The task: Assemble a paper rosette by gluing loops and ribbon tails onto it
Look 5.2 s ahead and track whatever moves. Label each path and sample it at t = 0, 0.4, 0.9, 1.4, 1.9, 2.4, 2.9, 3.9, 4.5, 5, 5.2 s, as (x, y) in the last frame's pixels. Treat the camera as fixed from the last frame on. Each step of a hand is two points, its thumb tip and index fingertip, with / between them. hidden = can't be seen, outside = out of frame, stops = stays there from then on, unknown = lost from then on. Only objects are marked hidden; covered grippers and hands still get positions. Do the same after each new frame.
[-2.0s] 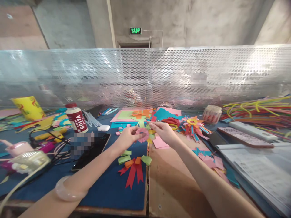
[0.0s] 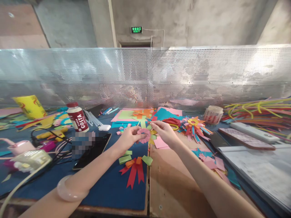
pink paper flower rosette with blue center: (144, 135) (143, 135) (142, 134) (136, 140) (135, 138) (139, 142) (145, 137) (137, 148) stops
light green paper loop: (143, 124) (141, 123) (141, 123) (136, 131) (135, 128) hidden hidden (133, 140) (134, 141) stops
left hand: (148, 135)/(146, 134) (146, 133)/(145, 131) (143, 128)/(145, 133) (137, 130)/(135, 141) (135, 130)/(133, 138) (133, 136)/(137, 135) (141, 144)/(143, 141) (136, 136)/(134, 138) (136, 137)/(135, 139) stops
right hand: (150, 123)/(147, 124) (145, 131)/(144, 130) (145, 129)/(145, 130) (136, 136)/(143, 139) (137, 133)/(139, 136) (139, 138)/(145, 140) (145, 133)/(150, 136) (138, 144)/(141, 141) (138, 144)/(140, 140) (152, 141)/(148, 141) (153, 147)/(152, 147)

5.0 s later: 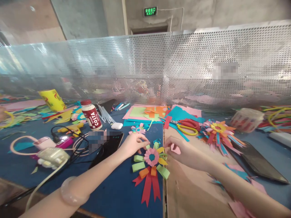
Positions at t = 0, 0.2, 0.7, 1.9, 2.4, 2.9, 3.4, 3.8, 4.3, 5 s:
yellow hot glue gun: (73, 128) (73, 128) (73, 128) (73, 128) (73, 128) (73, 128) (68, 123) (65, 119) (87, 113) (162, 94)
left hand: (151, 143)/(148, 144) (150, 144)/(148, 144) (152, 147)/(150, 147) (155, 151)/(152, 152) (151, 145)/(148, 147) (150, 148)/(150, 147) (95, 113)/(91, 114) (89, 118)/(85, 115) unknown
right hand: (169, 151)/(165, 149) (171, 158)/(170, 157) (167, 153)/(163, 150) (165, 152)/(164, 153) (166, 160)/(169, 159) (164, 170)/(166, 170) (167, 168)/(164, 166) (168, 168)/(165, 164) (173, 164)/(169, 164) (160, 105)/(138, 108)

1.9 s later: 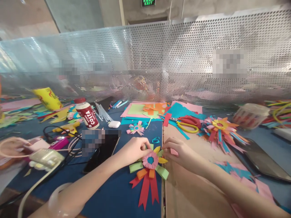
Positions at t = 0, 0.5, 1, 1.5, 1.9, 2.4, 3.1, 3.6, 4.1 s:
light green paper loop: (151, 147) (144, 150) (145, 151) (144, 151) (144, 151) (144, 151) (144, 151) (144, 151) (144, 148)
yellow hot glue gun: (69, 128) (69, 128) (69, 128) (62, 123) (56, 119) (68, 115) hidden hidden (197, 163)
left hand: (153, 151)/(150, 152) (149, 144)/(146, 146) (148, 148)/(148, 147) (90, 112)/(85, 112) (84, 117)/(80, 114) unknown
right hand: (164, 152)/(162, 153) (164, 161)/(168, 159) (163, 171)/(165, 171) (166, 170)/(162, 167) (167, 169)/(164, 165) (172, 165)/(168, 165) (154, 102)/(130, 106) (240, 162)/(200, 132) (188, 176)/(175, 172)

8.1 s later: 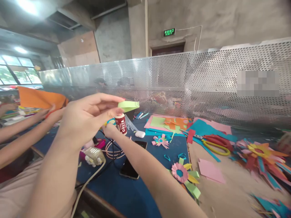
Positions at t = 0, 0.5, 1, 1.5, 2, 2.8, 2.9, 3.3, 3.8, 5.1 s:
pink paper flower rosette with blue center: (180, 173) (180, 172) (180, 171) (179, 170) (181, 163) stops
light green paper loop: (129, 106) (132, 109) (168, 142) (173, 148) (170, 147) (173, 150) stops
yellow hot glue gun: (127, 122) (107, 130) (111, 131) stops
left hand: (123, 109)/(123, 100) (127, 112)/(128, 105) (167, 140)/(170, 138) (171, 147)/(173, 143) (168, 147)/(169, 143) (172, 151)/(173, 146) (172, 151)/(174, 146) (172, 151)/(174, 146) (173, 151)/(174, 147) (176, 156)/(179, 146)

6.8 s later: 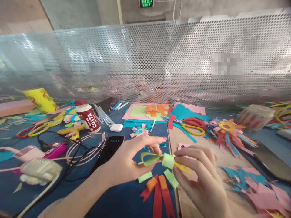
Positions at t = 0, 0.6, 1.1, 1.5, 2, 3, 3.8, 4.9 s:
pink paper flower rosette with blue center: (167, 162) (171, 165) (169, 163) (163, 160) (164, 156) (164, 155) (163, 156) (159, 148)
light green paper loop: (149, 159) (150, 175) (150, 173) (148, 155) (154, 140) (154, 141) (154, 140) (149, 134)
left hand: (157, 161)/(165, 142) (155, 178)/(174, 163) (156, 168)/(164, 167) (159, 159)/(158, 158) (164, 154)/(163, 147) (162, 150)/(163, 150) (161, 149)/(159, 152) (158, 144)/(158, 141)
right hand: (177, 164)/(175, 162) (192, 191)/(176, 177) (189, 182)/(175, 175) (171, 162)/(171, 162) (169, 149)/(171, 156) (168, 149)/(170, 156) (168, 149)/(170, 157) (162, 142)/(166, 150)

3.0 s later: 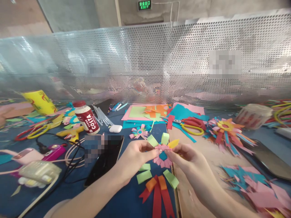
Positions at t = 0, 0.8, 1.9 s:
pink paper flower rosette with blue center: (163, 156) (162, 156) (157, 149)
light green paper loop: (153, 141) (153, 140) (148, 134)
left hand: (160, 150)/(161, 150) (160, 149)/(158, 152) (157, 145)/(157, 142)
right hand: (167, 149)/(169, 156) (166, 149)/(169, 157) (161, 142)/(164, 150)

